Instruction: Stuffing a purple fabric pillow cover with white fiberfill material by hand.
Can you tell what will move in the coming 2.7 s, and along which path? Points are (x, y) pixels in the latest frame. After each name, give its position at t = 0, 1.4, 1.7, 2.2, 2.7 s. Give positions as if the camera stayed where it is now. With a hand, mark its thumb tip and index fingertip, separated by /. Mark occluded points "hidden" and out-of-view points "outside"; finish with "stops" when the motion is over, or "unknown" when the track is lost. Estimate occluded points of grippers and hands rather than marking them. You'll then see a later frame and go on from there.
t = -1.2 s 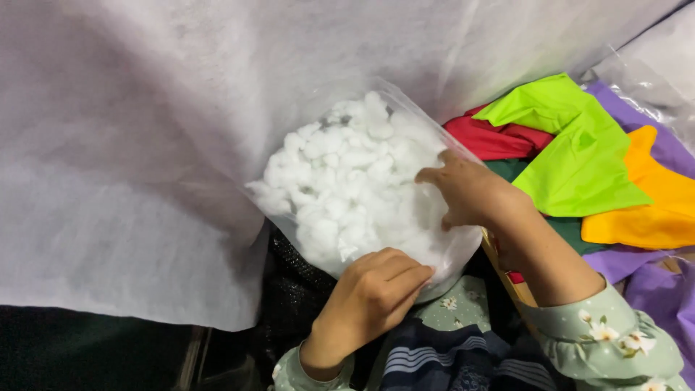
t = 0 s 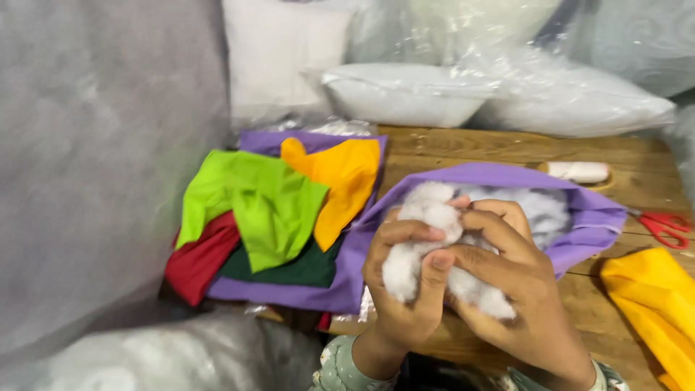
handful of white fiberfill: (437, 250) (465, 208) (475, 205) (455, 204) (485, 190)
left hand: (443, 257)/(427, 236) (454, 213)/(467, 191) (481, 216)/(483, 181) (457, 201)/(455, 186) (513, 192)/(469, 190)
right hand: (448, 281)/(437, 255) (502, 215)/(496, 209) (508, 216)/(507, 183) (561, 197)/(564, 195) (560, 210)/(585, 196)

